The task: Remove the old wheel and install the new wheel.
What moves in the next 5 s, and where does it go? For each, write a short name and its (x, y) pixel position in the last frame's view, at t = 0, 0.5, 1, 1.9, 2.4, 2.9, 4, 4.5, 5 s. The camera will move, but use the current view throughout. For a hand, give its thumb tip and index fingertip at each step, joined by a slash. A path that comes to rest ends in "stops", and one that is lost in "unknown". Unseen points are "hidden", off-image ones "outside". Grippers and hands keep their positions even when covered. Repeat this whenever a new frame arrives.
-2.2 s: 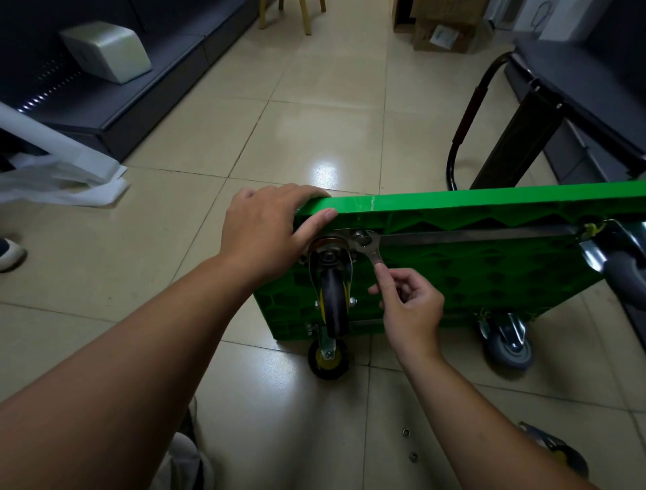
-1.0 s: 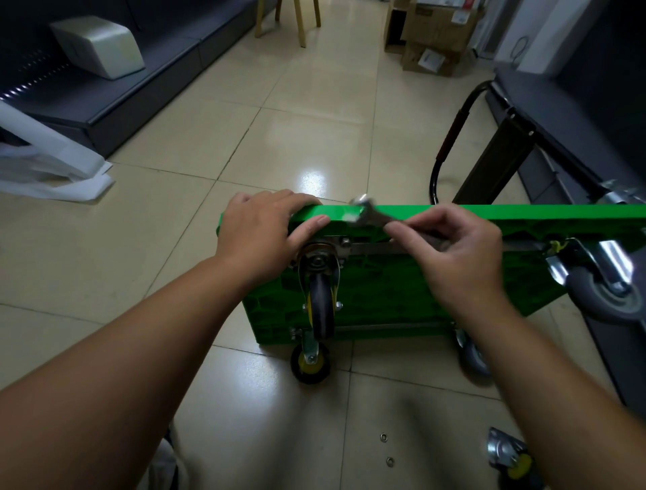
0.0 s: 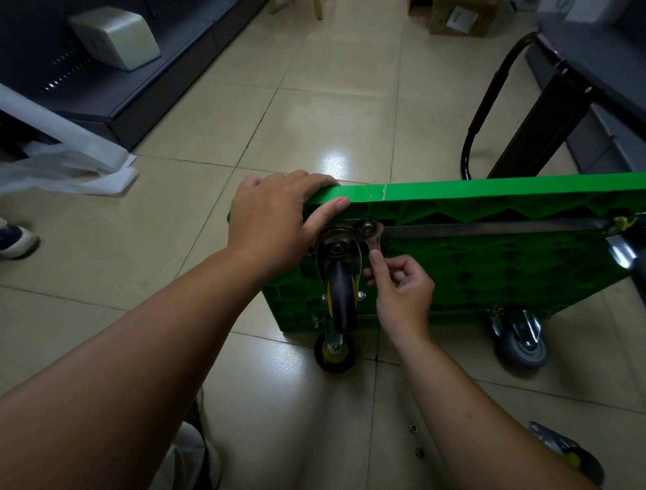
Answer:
silver open-end wrench: (378, 261) (411, 224) (475, 259) (379, 263) (376, 259) (413, 223) (377, 262) (399, 249) (411, 229)
left hand: (344, 196)/(332, 179) (345, 195)/(334, 180) (343, 194)/(334, 179) (345, 196)/(334, 181) (345, 192)/(333, 178) (346, 192)/(335, 177) (331, 226)/(352, 178) (320, 228)/(348, 175) (329, 229)/(350, 175)
right hand: (375, 255)/(378, 267) (408, 218)/(444, 220) (472, 249)/(465, 269) (377, 260)/(382, 271) (372, 252)/(375, 265) (409, 221)/(444, 219) (376, 259)/(378, 268) (394, 243)/(413, 252) (399, 231)/(434, 226)

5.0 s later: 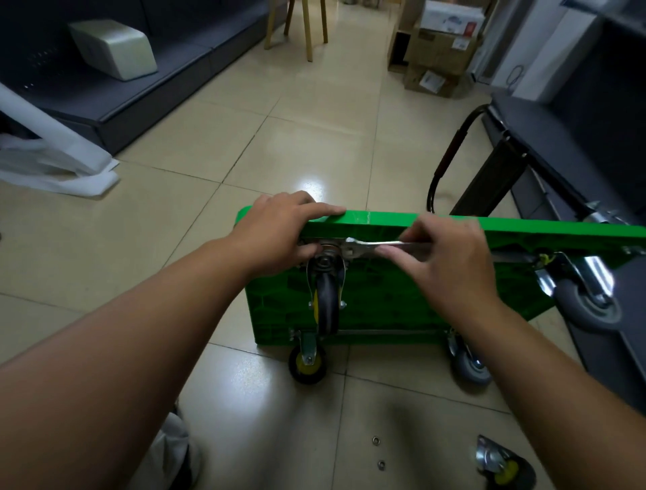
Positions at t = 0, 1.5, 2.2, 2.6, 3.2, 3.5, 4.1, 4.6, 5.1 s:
silver open-end wrench: (391, 248) (388, 241) (372, 282) (356, 276) (389, 243) (395, 246) (365, 279) (380, 266) (401, 250)
right hand: (381, 248)/(408, 247) (385, 238)/(412, 234) (372, 278)/(374, 287) (353, 273)/(357, 281) (384, 241)/(412, 237) (391, 248)/(417, 246) (360, 277)/(368, 283) (373, 259)/(388, 269) (390, 247)/(413, 248)

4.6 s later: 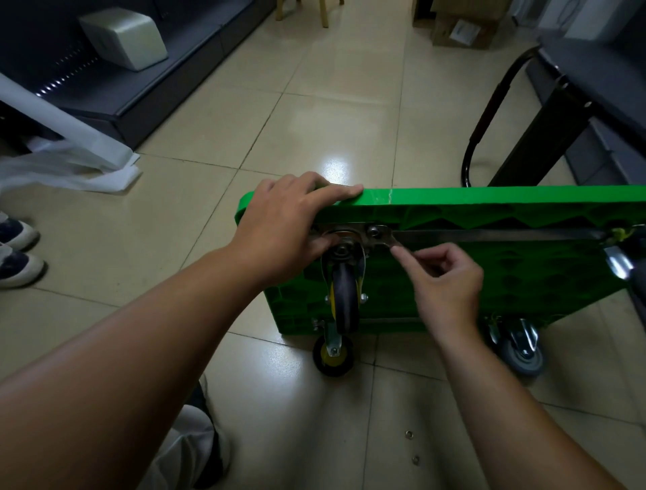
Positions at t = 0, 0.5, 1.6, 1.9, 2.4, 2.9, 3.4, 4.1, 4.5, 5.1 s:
silver open-end wrench: (406, 253) (431, 235) (393, 259) (422, 232) (416, 267) (371, 266) (404, 250) (446, 267) (381, 267) (404, 245)
right hand: (397, 246)/(415, 257) (416, 232)/(445, 232) (383, 251)/(393, 262) (411, 230)/(446, 226) (416, 261)/(417, 273) (370, 257)/(368, 273) (396, 241)/(419, 253) (435, 260)/(432, 279) (376, 261)/(382, 276) (395, 240)/(417, 247)

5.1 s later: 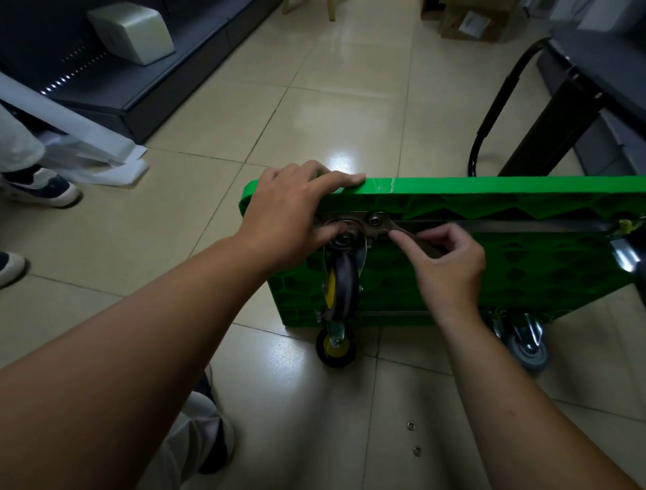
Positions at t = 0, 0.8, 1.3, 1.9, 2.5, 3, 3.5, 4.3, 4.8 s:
silver open-end wrench: (406, 235) (388, 261) (373, 253) (414, 224) (387, 259) (381, 258) (412, 238) (393, 284) (377, 256)
right hand: (397, 231)/(419, 238) (381, 257)/(391, 270) (369, 245)/(372, 258) (401, 220)/(438, 216) (382, 254)/(391, 265) (376, 253)/(386, 262) (395, 232)/(422, 238) (386, 278)/(396, 289) (371, 249)/(380, 263)

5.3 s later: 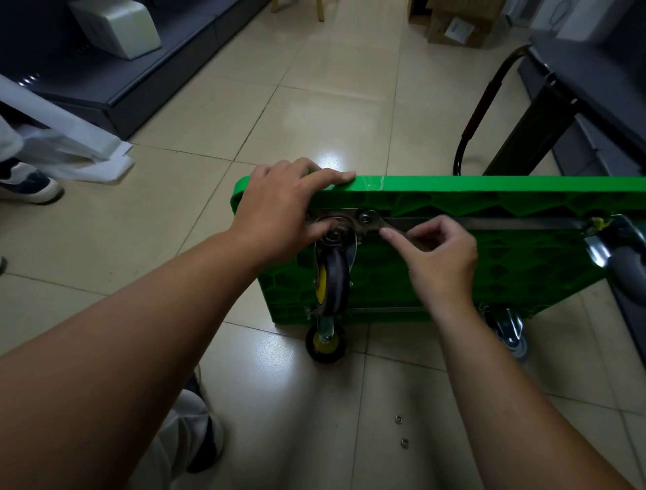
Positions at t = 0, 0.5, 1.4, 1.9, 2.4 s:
silver open-end wrench: (398, 234) (430, 223) (387, 241) (407, 213) (383, 256)
small metal nut: (364, 216) (365, 216) (364, 215) (361, 218) (645, 315)
right hand: (385, 228)/(409, 236) (416, 217)/(428, 226) (373, 230)/(390, 239) (389, 211)/(424, 201) (374, 248)/(383, 260)

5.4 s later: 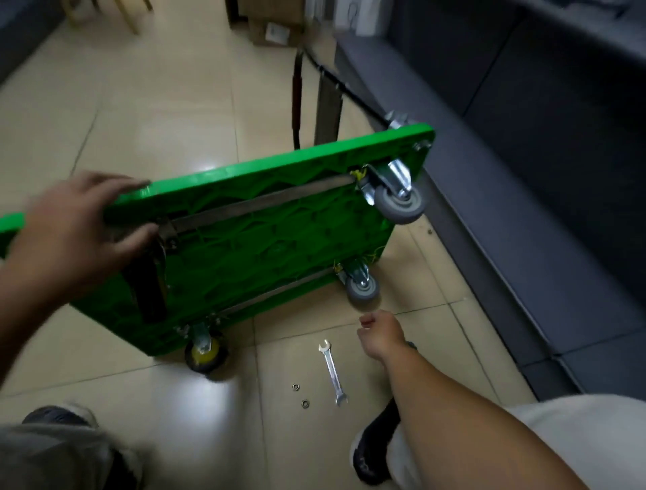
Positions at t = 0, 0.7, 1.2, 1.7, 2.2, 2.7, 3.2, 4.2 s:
small metal nut: (430, 231) (430, 231) (430, 231) (430, 231) (427, 231) (416, 260) (398, 305) (291, 367)
left hand: (155, 232)/(142, 185) (416, 311)/(418, 285) (437, 261)/(443, 236) (416, 271)/(412, 257) (403, 270)/(398, 260) (403, 268)/(399, 263) (370, 292)/(360, 283) (235, 371)/(234, 343)
right hand: (358, 330)/(357, 321) (502, 259)/(500, 254) (440, 248)/(442, 238) (431, 245)/(428, 230) (433, 247)/(425, 232) (418, 286)/(416, 284) (397, 313)/(401, 311) (291, 365)/(295, 366)

